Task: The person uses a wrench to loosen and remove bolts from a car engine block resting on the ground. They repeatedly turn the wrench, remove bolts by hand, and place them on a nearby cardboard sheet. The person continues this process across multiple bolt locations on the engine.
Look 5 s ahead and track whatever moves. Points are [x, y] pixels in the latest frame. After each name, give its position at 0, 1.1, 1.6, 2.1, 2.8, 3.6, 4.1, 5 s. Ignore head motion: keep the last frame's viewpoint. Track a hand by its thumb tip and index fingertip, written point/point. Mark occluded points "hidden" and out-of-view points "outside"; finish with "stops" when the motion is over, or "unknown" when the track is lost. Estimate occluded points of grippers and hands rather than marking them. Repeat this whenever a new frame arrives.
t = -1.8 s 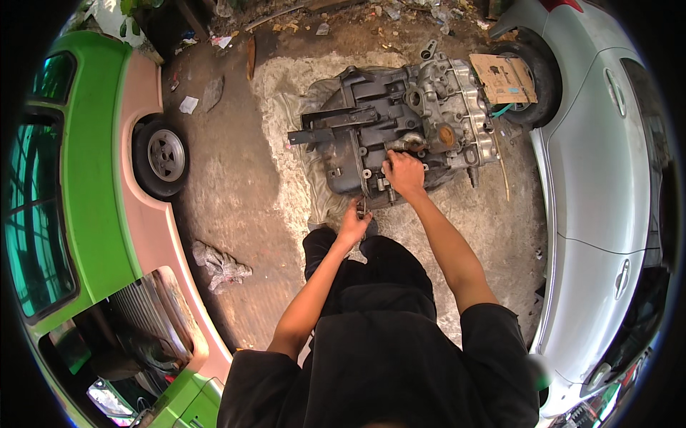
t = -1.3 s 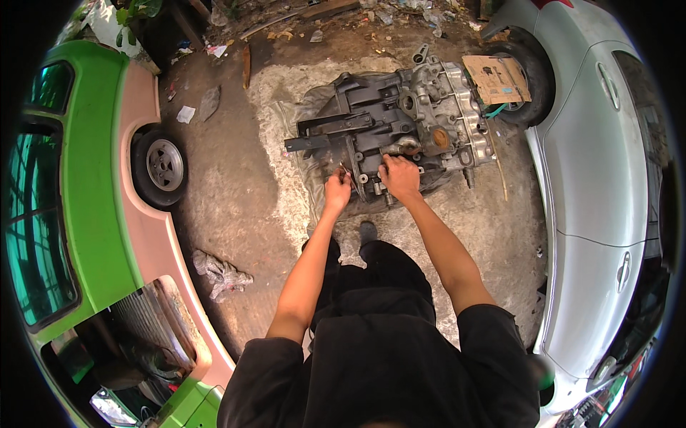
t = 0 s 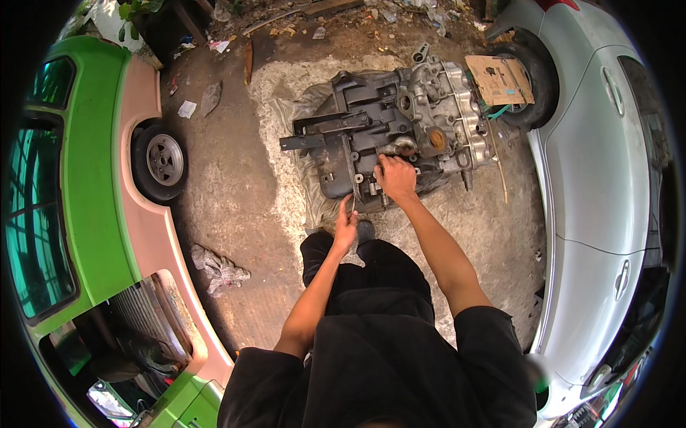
small metal wrench: [353, 207] [355, 212] [356, 217] [349, 211] [342, 172] [351, 213] [351, 208] [354, 209]
left hand: [356, 210]/[350, 193] [363, 222]/[354, 199] [370, 230]/[357, 201] [355, 219]/[352, 208] [345, 169]/[340, 169] [351, 222]/[348, 213] [355, 217]/[350, 200] [363, 209]/[353, 195]

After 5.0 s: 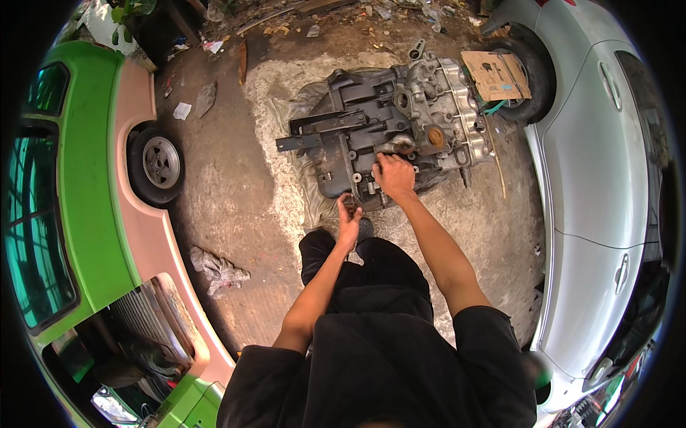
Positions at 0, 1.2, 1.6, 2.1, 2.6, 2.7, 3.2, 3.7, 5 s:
small metal wrench: [353, 208] [356, 214] [357, 213] [336, 180] [338, 172] [340, 171] [340, 171] [340, 171] [329, 182]
left hand: [362, 208]/[351, 194] [371, 222]/[355, 199] [364, 224]/[353, 202] [341, 179]/[338, 180] [343, 172]/[339, 173] [344, 172]/[339, 173] [344, 171]/[341, 169] [342, 168]/[339, 167] [320, 177]/[323, 180]

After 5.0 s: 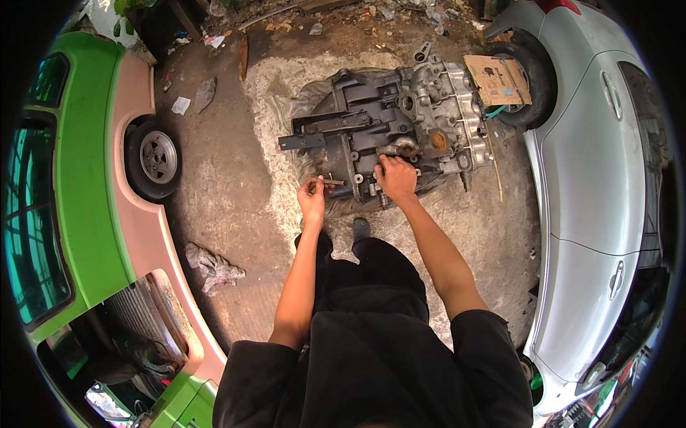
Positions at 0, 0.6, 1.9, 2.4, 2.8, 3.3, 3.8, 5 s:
small metal wrench: [329, 182] [344, 199] [355, 214] stops
left hand: [321, 176]/[324, 180] [346, 210]/[343, 191] [369, 223]/[354, 198] [358, 206]/[353, 199] [355, 206]/[352, 202] [355, 205]/[352, 199] [356, 206]/[354, 202] [353, 225]/[349, 215]

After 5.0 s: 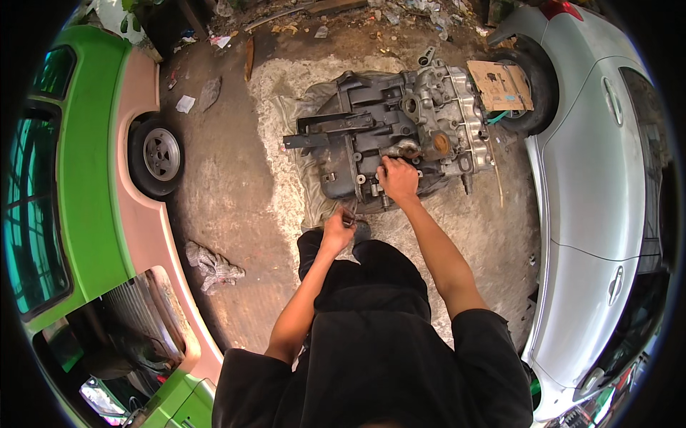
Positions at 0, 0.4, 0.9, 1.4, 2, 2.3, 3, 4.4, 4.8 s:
small metal wrench: [354, 211] [343, 180] [332, 171] [342, 197] [353, 210] [354, 211] [358, 214] [341, 172] [324, 194]
left hand: [355, 226]/[351, 216] [344, 175]/[343, 176] [336, 171]/[332, 173] [341, 207]/[335, 196] [357, 216]/[352, 200] [360, 217]/[354, 201] [365, 221]/[356, 200] [344, 172]/[339, 173] [329, 189]/[329, 194]

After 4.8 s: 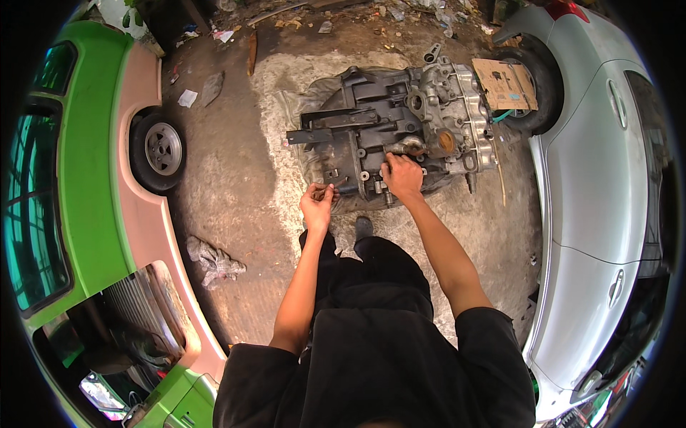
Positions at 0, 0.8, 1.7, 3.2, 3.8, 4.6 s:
small metal wrench: [327, 190] [356, 206] [359, 207] [364, 212] [345, 177] [338, 189]
left hand: [332, 186]/[332, 190] [360, 220]/[356, 198] [365, 215]/[357, 197] [376, 223]/[359, 197] [347, 177]/[346, 174] [333, 195]/[332, 195]

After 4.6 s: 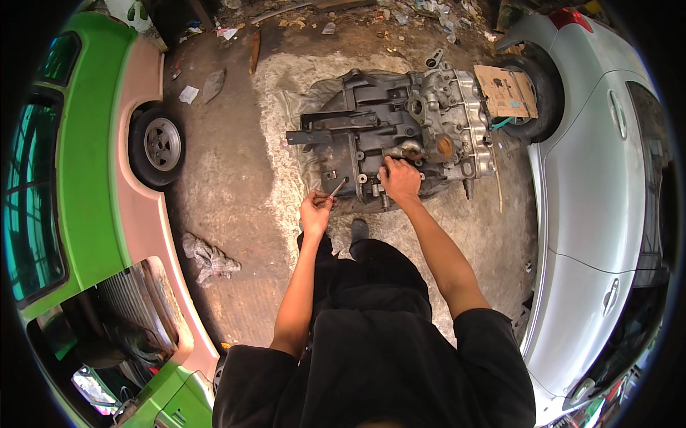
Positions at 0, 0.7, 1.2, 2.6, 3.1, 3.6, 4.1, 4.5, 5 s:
small metal wrench: [336, 190] [350, 208] [352, 210] [358, 213] [360, 214] [341, 175] [329, 171] [344, 196] [351, 203]
left hand: [330, 197]/[329, 196] [354, 211]/[348, 198] [356, 219]/[351, 199] [367, 225]/[356, 199] [368, 227]/[356, 202] [347, 176]/[344, 176] [335, 170]/[329, 172] [341, 205]/[338, 200] [354, 206]/[348, 193]

